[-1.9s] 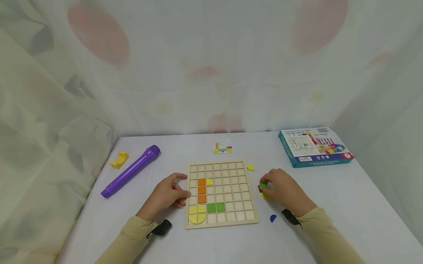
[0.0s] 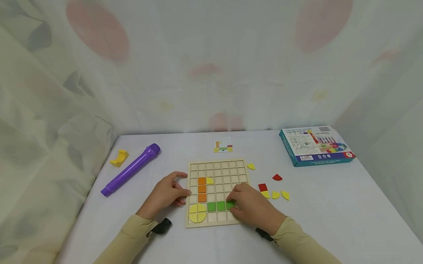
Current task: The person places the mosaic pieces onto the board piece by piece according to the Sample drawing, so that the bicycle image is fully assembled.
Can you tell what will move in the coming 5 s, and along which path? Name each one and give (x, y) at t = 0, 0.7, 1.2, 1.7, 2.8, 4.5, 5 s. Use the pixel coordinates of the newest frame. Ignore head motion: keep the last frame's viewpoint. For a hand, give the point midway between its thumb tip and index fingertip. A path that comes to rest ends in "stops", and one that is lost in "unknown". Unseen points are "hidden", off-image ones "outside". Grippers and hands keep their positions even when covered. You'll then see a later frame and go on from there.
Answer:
red quarter-circle tile: (278, 177) (276, 177) (275, 177) (277, 177) (268, 172) (238, 196) (238, 197)
right hand: (225, 207) (251, 186) (271, 184) (276, 186) (262, 176) (235, 197) (234, 198)

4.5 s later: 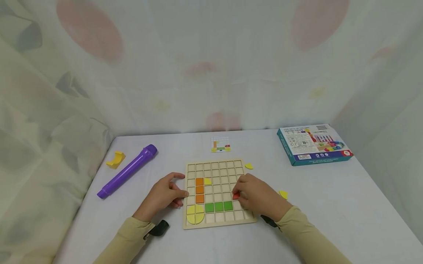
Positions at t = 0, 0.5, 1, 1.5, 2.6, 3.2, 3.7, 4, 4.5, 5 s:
red square tile: hidden hidden hidden (261, 187) (260, 183) (255, 186) (245, 195) stops
right hand: (232, 198) (232, 198) (249, 186) (256, 187) (255, 186) (249, 189) (240, 197) stops

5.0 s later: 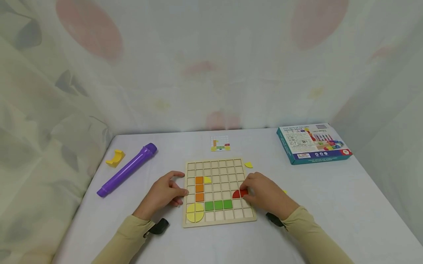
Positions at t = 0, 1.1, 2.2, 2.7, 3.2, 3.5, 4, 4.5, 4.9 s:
yellow quarter-circle tile: (286, 192) hidden (280, 190) (284, 190) (253, 193) (240, 201) (238, 203) stops
right hand: (239, 196) (272, 192) (275, 193) (279, 194) (249, 196) (236, 203) (234, 205) stops

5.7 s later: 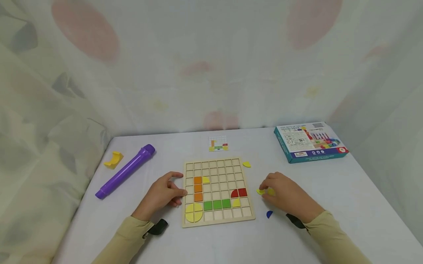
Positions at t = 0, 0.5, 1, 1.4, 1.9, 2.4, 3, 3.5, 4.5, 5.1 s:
yellow quarter-circle tile: (271, 191) (271, 191) (267, 190) (266, 188) (264, 187) (251, 194) (244, 201) stops
right hand: (257, 197) (273, 202) (265, 196) (261, 192) (260, 192) (246, 198) (240, 205) (239, 205) (242, 167) (245, 169)

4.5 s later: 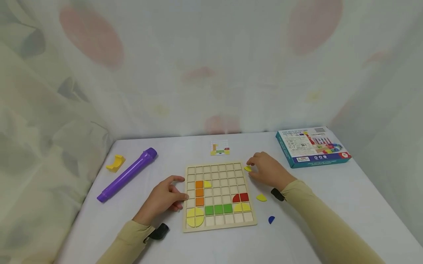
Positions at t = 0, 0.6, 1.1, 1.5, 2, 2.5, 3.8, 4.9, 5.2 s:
yellow quarter-circle tile: (248, 169) (250, 171) (252, 177) (249, 194) (241, 215) stops
right hand: (244, 171) (246, 174) (248, 180) (245, 198) (239, 219) (236, 219) (262, 203) (259, 202) (257, 199)

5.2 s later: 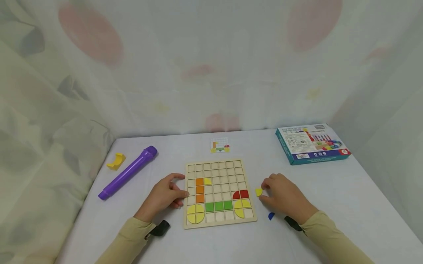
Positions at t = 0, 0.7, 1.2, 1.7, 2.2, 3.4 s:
yellow quarter-circle tile: (259, 192) (260, 195) (251, 212) stops
right hand: (257, 196) (253, 201) (245, 216) (245, 215) (250, 215) unknown

